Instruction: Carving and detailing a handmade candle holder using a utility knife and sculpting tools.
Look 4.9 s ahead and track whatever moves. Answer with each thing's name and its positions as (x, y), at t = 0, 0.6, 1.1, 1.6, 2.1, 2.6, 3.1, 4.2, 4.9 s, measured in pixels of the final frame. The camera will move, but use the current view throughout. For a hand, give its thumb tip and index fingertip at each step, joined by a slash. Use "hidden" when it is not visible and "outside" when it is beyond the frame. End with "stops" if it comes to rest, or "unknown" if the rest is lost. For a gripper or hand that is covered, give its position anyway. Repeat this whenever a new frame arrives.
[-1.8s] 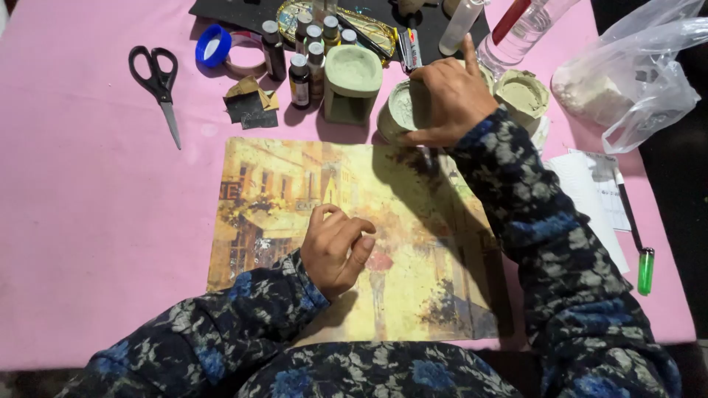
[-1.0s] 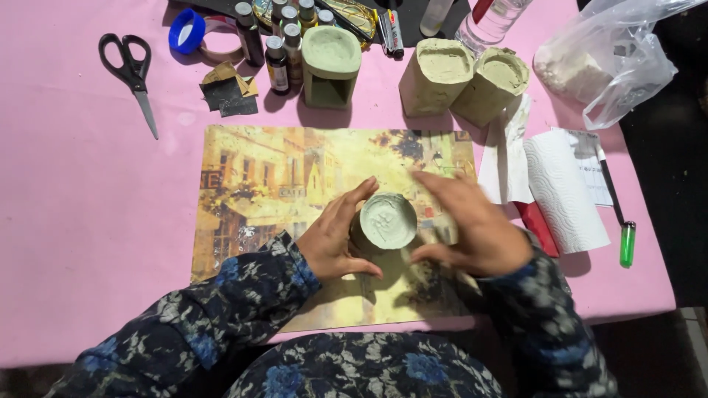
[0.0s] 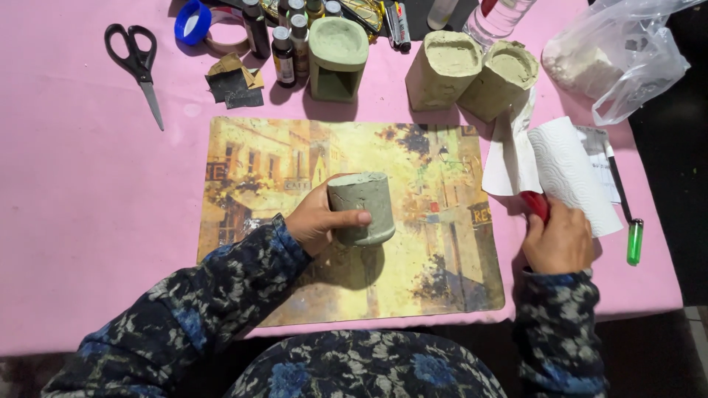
round grey-green cement candle holder: (362, 208) (360, 208) (356, 204) (357, 206) (353, 219) (348, 221) (356, 211) (356, 205) (355, 204)
red utility knife: (537, 207) (468, 206) (424, 171) (414, 189) (410, 198) (428, 194) (420, 198) stops
left hand: (364, 218)/(365, 181) (354, 207)/(364, 180) (351, 195)/(362, 180) (348, 195)/(362, 180) (346, 205)/(362, 192) (346, 216)/(363, 194) (348, 203)/(367, 184) (349, 202)/(363, 185) (355, 201)/(363, 184)
right hand: (533, 217)/(550, 196) (448, 221)/(460, 201) (403, 187)/(428, 165) (397, 193)/(416, 175) (385, 207)/(414, 185) (411, 179)/(432, 174) (407, 201)/(424, 187) (407, 205)/(419, 188) (405, 205)/(417, 189)

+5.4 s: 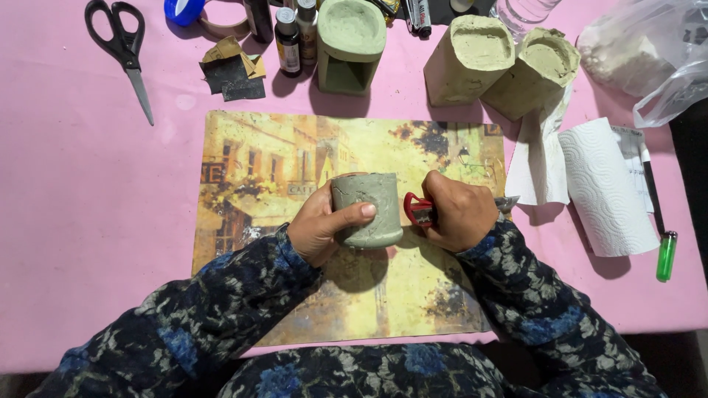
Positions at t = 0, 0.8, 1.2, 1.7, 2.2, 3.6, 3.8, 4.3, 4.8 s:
red utility knife: (431, 210) (431, 211) (431, 211) (431, 211) (428, 210) (434, 210) (434, 207) (586, 180) (520, 209)
left hand: (369, 207)/(371, 181) (360, 206)/(369, 182) (352, 192)/(361, 176) (369, 209)/(368, 177) (361, 200)/(368, 183) (367, 216)/(375, 189) (361, 203)/(370, 179) (360, 201)/(371, 175) (369, 243)/(344, 152)
right hand: (412, 218)/(432, 194) (415, 218)/(430, 195) (419, 214)/(430, 195) (414, 215)/(430, 194) (408, 215)/(430, 192) (403, 217)/(438, 198) (403, 215)/(439, 203) (649, 216)/(607, 148) (506, 211)/(514, 192)

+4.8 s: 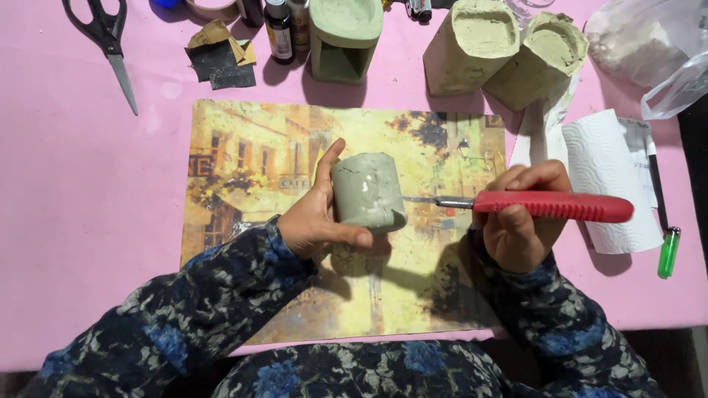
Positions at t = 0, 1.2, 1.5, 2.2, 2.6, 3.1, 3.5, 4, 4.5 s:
red utility knife: (525, 205) (514, 201) (520, 215) (430, 248) (433, 239) (422, 243) (444, 220) (503, 252) (479, 255)
left hand: (366, 237)/(340, 140) (360, 227)/(349, 152) (356, 238)/(351, 153) (358, 238)/(356, 157) (357, 240)/(357, 159) (360, 236)/(356, 157) (362, 237)/(363, 163) (349, 236)/(355, 162) (350, 240)/(354, 161)
right hand: (511, 207)/(519, 186) (507, 198)/(503, 175) (489, 208)/(497, 181) (392, 246)/(412, 236) (400, 226)/(424, 216) (394, 229)/(409, 218) (416, 201)/(442, 193) (461, 230)/(468, 207) (435, 236)/(445, 216)

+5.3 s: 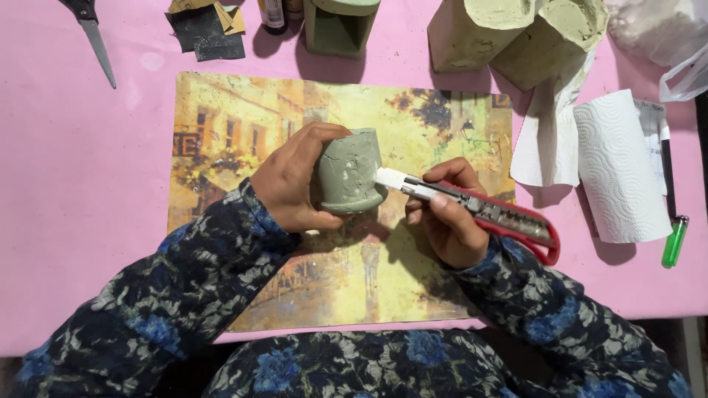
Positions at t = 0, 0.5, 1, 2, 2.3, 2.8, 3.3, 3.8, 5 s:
round grey-green cement candle holder: (351, 171) (350, 173) (353, 174) (355, 178) (357, 177) (356, 178) (360, 175) (358, 174) (364, 184)
red utility knife: (469, 207) (433, 254) (489, 207) (395, 232) (403, 226) (395, 240) (448, 225) (434, 222) (413, 251)
left hand: (343, 221)/(344, 136) (342, 220)/(348, 140) (346, 224)/(349, 140) (352, 236)/(357, 150) (349, 231)/(354, 143) (349, 230)/(358, 147) (353, 226)/(355, 140) (353, 224)/(350, 139) (364, 234)/(360, 146)
right hand: (439, 199)/(433, 176) (412, 242)/(401, 222) (449, 179)/(465, 159) (379, 234)/(391, 217) (364, 221)/(404, 203) (375, 227)/(397, 215) (424, 175)/(446, 171) (387, 198)/(422, 171) (393, 224)/(416, 209)

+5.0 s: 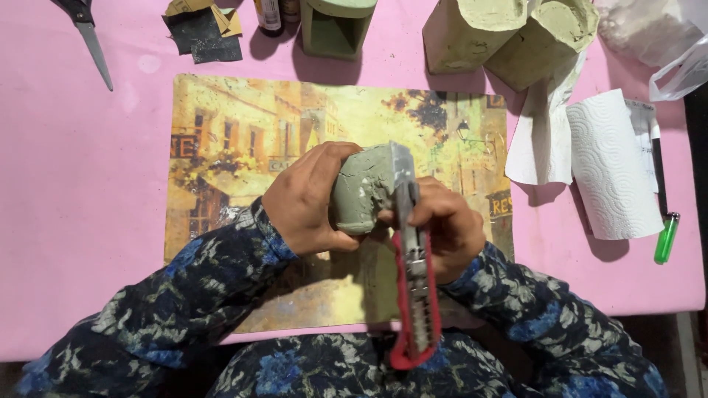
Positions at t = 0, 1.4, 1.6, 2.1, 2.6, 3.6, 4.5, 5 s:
round grey-green cement candle holder: (363, 189) (353, 185) (354, 187) (351, 186) (350, 191) (355, 197) (358, 193) (346, 184)
red utility knife: (413, 259) (416, 176) (433, 159) (461, 183) stops
left hand: (362, 240)/(359, 152) (347, 236)/(353, 155) (343, 234)/(353, 153) (366, 232)/(358, 155) (368, 237)/(356, 153) (339, 179)/(375, 183) (355, 190)/(378, 182) (351, 179)/(360, 165)
right hand: (392, 230)/(415, 215) (421, 191)/(413, 163) (432, 164)/(436, 141) (387, 215)/(360, 202) (387, 210)/(367, 196) (372, 218)/(373, 207) (387, 200)/(395, 201) (386, 197)/(393, 192)

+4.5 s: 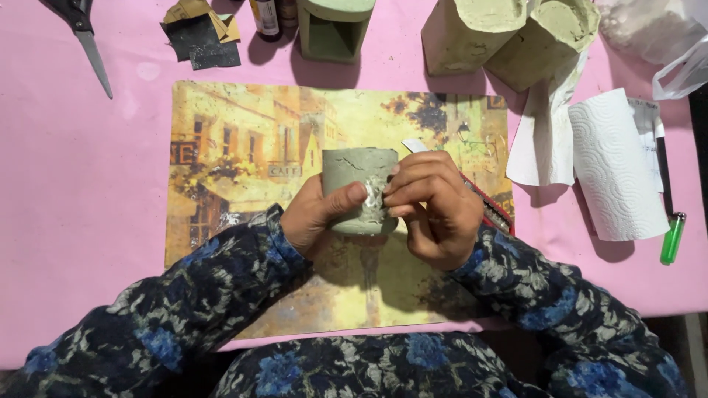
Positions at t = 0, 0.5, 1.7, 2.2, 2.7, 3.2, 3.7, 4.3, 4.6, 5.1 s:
round grey-green cement candle holder: (360, 191) (347, 183) (345, 182) (332, 173) (340, 178) (355, 185) (359, 184) (362, 190) (358, 189) (349, 187)
left hand: (356, 187)/(380, 181) (351, 177)/(362, 164) (352, 185)/(352, 163) (359, 202)/(332, 141) (366, 217)/(343, 149) (377, 225)/(357, 159) (385, 234)/(357, 159) (387, 235)/(359, 164) (382, 227)/(365, 164) (366, 215)/(358, 164)
right hand: (388, 197)/(395, 198) (386, 195)/(394, 189) (386, 198)/(398, 191) (369, 202)/(395, 161) (378, 206)/(396, 202) (388, 212)/(397, 219) (394, 214)/(407, 226) (402, 218)/(424, 229) (405, 215)/(432, 226) (374, 225)/(374, 228)

